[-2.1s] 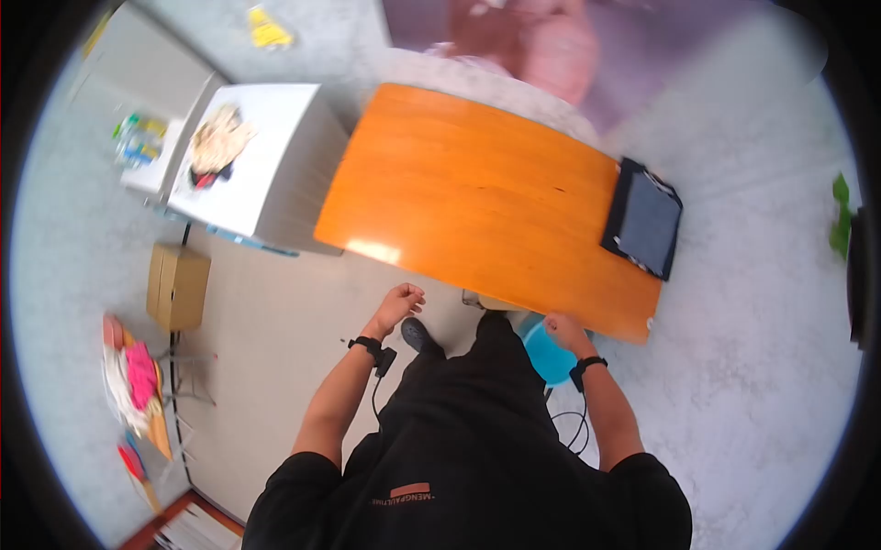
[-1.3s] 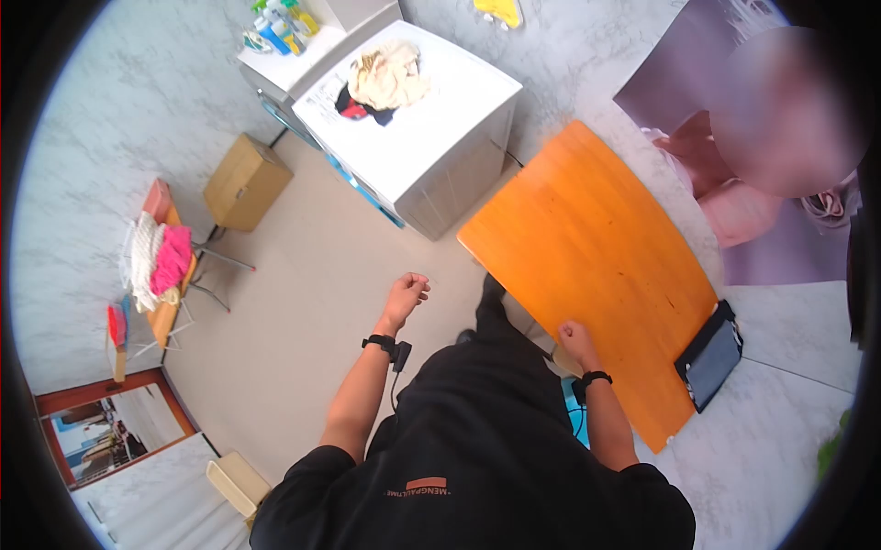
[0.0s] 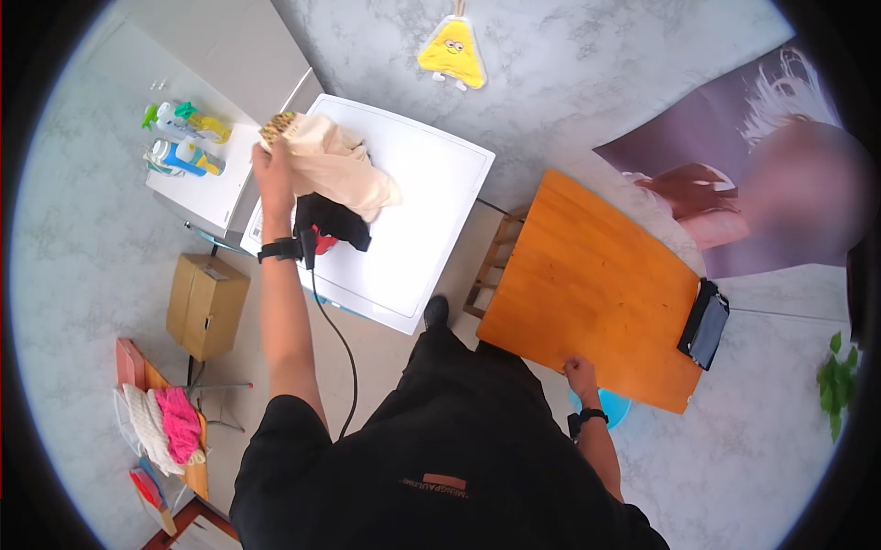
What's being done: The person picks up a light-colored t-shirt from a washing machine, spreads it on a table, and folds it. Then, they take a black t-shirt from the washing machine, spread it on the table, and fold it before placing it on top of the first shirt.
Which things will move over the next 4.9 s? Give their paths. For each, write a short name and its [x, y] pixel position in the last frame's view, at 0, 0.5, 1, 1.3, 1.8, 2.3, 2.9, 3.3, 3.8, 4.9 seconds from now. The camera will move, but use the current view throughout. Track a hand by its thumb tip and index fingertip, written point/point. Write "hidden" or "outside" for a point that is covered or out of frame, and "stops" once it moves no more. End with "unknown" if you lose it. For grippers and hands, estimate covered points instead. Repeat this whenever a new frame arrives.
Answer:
cream t-shirt with leopard heart print: [330, 162] [464, 130] [614, 330] [630, 338] [632, 305] [662, 288] [646, 323] [632, 349] [640, 353] [659, 278]
left hand: [278, 139]/[281, 139] [516, 127]/[510, 85] [676, 348]/[687, 329] [674, 343]/[681, 329] [697, 330]/[697, 325] [707, 307]/[712, 298] [691, 348]/[692, 345] [669, 369]/[687, 362] [647, 359]/[652, 353] [711, 252]/[707, 245]
right hand: [568, 361]/[566, 362] [585, 301]/[582, 297] [685, 366]/[688, 325] [697, 371]/[693, 357] [695, 355]/[696, 342] [741, 343]/[747, 336] [716, 343]/[726, 328] [685, 380]/[692, 348] [699, 407]/[701, 400] [751, 306]/[750, 297]

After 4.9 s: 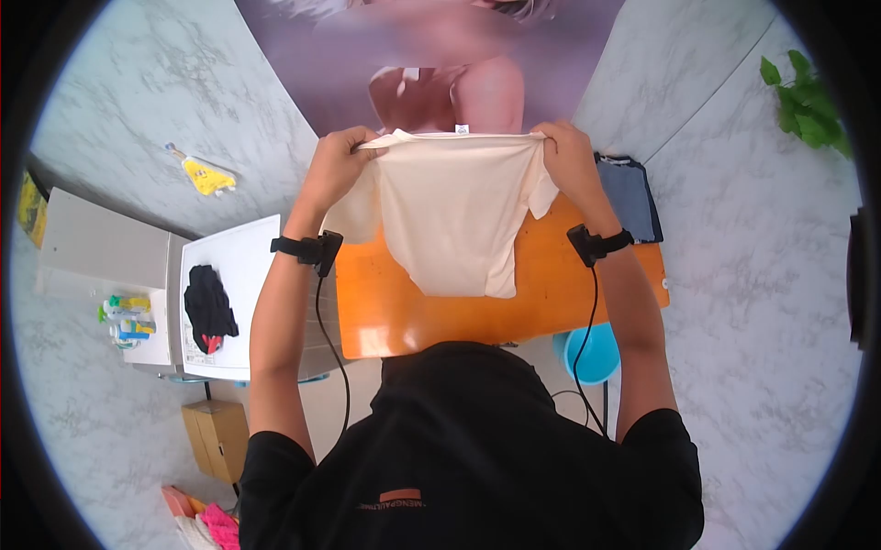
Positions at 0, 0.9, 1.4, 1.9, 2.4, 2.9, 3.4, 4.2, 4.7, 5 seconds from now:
cream t-shirt with leopard heart print: [452, 206] [449, 174] [460, 203] [456, 200] [471, 143] [462, 247] [442, 283] [460, 286] [457, 267] [459, 254]
left hand: [378, 149]/[376, 147] [326, 156]/[311, 155] [324, 159]/[313, 160] [350, 131]/[336, 130] [321, 141]/[325, 133] [355, 257]/[359, 258] [380, 285]/[365, 266] [380, 221]/[371, 221] [379, 186]/[377, 188] [385, 189]/[382, 182]
right hand: [545, 135]/[538, 128] [589, 129]/[587, 127] [611, 146]/[604, 141] [576, 116]/[575, 115] [644, 164]/[640, 161] [484, 333]/[480, 332] [490, 263]/[490, 238] [526, 202]/[527, 198] [541, 193]/[541, 190] [546, 184]/[550, 177]

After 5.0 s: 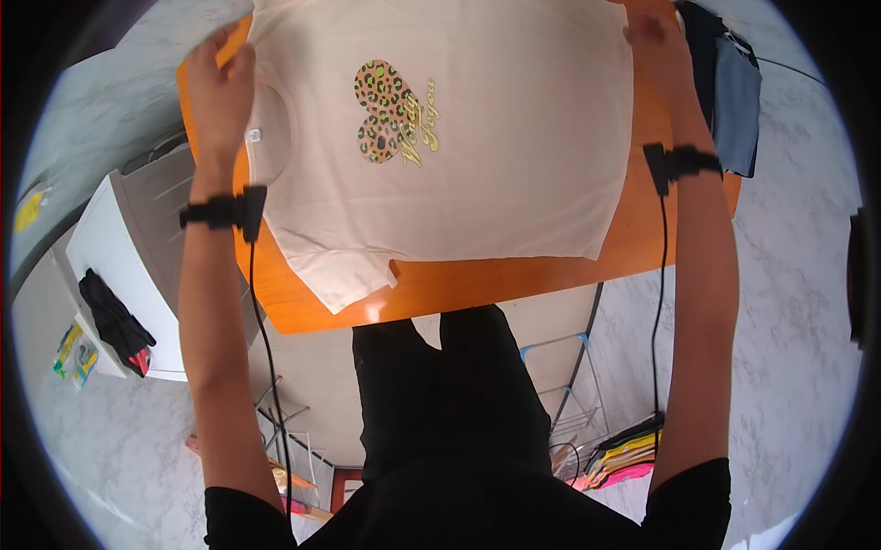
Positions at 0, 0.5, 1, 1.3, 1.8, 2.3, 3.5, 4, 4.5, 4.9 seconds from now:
cream t-shirt with leopard heart print: [434, 124] [434, 124] [438, 130] [434, 125] [434, 122] [437, 123] [440, 107] [439, 98] stops
left hand: [248, 41]/[238, 27] [351, 268]/[318, 221] [338, 253]/[314, 211] [343, 260]/[306, 222] [330, 291]/[318, 282] [313, 308]/[319, 282] [275, 180]/[282, 179] [266, 152]/[272, 150] [275, 175]/[280, 177] [269, 187]/[275, 189]
right hand: [630, 23]/[639, 13] [584, 250]/[604, 228] [586, 250]/[595, 249] [596, 249]/[602, 254] [604, 252]/[609, 242] [605, 263]/[599, 247] [624, 185]/[622, 180] [626, 189]/[621, 186] [633, 182]/[629, 177] [629, 181]/[626, 177]

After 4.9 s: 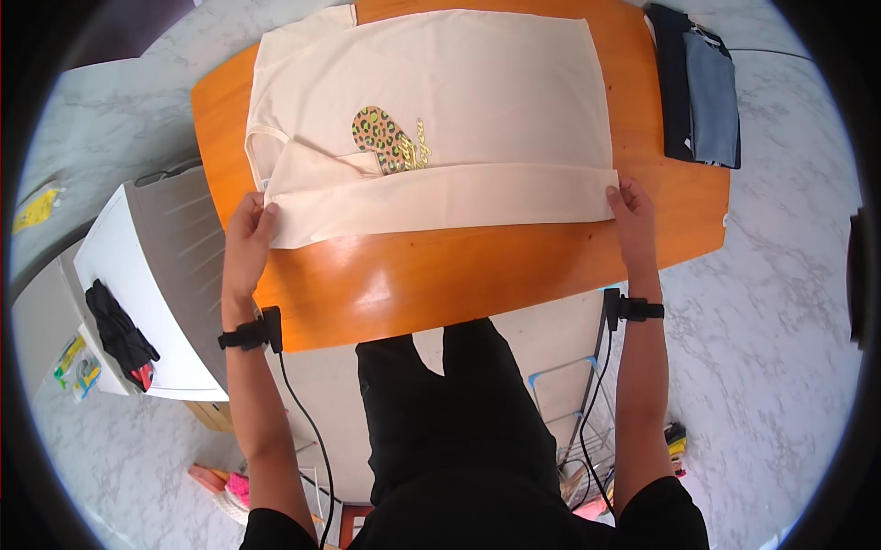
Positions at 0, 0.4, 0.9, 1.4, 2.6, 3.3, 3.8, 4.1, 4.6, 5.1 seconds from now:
cream t-shirt with leopard heart print: [432, 126] [426, 142] [385, 159] [338, 172] [411, 167] [434, 200] [427, 199] [418, 193] [388, 192] [413, 226]
left hand: [274, 205]/[280, 207] [287, 235]/[290, 235] [295, 252]/[295, 253] [291, 251]/[295, 249] [299, 222]/[297, 198] [355, 281]/[331, 242] [260, 106]/[243, 102] [277, 94]/[274, 88] [244, 146]/[255, 135] [286, 256]/[295, 249]
right hand: [610, 186]/[607, 182] [609, 187]/[607, 185] [393, 203]/[398, 196] [374, 169]/[380, 161] [524, 223]/[519, 215] [583, 257]/[588, 236] [588, 81]/[593, 66] [578, 91]/[581, 77] [617, 117]/[608, 108] [596, 186]/[590, 183]

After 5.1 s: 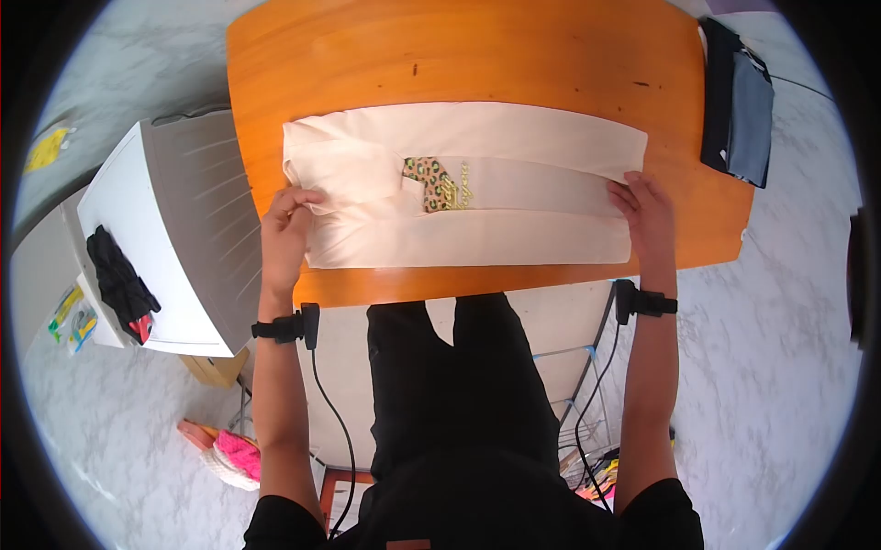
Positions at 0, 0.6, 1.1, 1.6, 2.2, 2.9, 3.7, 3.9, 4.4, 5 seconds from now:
cream t-shirt with leopard heart print: [465, 186] [470, 196] [480, 197] [482, 189] [482, 189] [463, 167] [435, 182] [432, 190] [437, 208] [570, 158]
left hand: [309, 207]/[319, 201] [323, 209]/[321, 189] [319, 220]/[316, 195] [355, 208]/[346, 160] [307, 178]/[293, 144] [314, 141]/[305, 129] [303, 181]/[303, 164] [298, 200]/[309, 186] [287, 209]/[313, 203] [471, 64]/[479, 76]
right hand: [633, 177]/[626, 173] [634, 179]/[632, 170] [645, 177]/[645, 167] [593, 219]/[610, 153] [614, 162]/[607, 98] [420, 287]/[415, 271] [377, 295]/[373, 283] [385, 306]/[383, 297] [381, 306]/[373, 294] [585, 257]/[576, 234]

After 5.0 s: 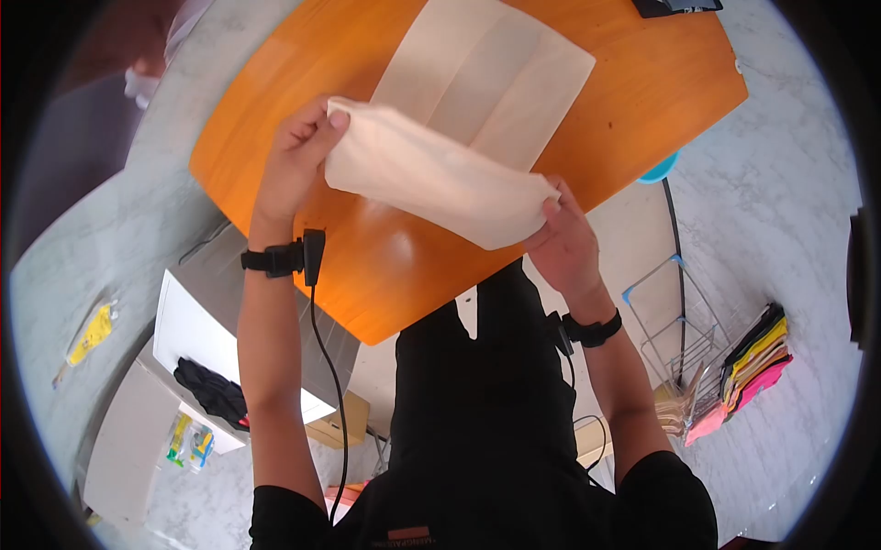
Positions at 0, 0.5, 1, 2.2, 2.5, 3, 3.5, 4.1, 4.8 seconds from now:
cream t-shirt with leopard heart print: [461, 131] [505, 67] [513, 47] [506, 86] [502, 113] [513, 152] [561, 203] hidden outside
left hand: [341, 114]/[359, 114] outside/[445, 5] outside [434, 137]/[416, 145] [435, 184]/[419, 191] [424, 212]/[418, 222] [441, 249]/[433, 244] unknown
right hand: [553, 201]/[532, 185] [580, 70]/[569, 67] [589, 43]/[578, 42] [568, 163]/[573, 162] [566, 192]/[568, 193] [563, 216]/[562, 219] [596, 227]/[592, 224] unknown

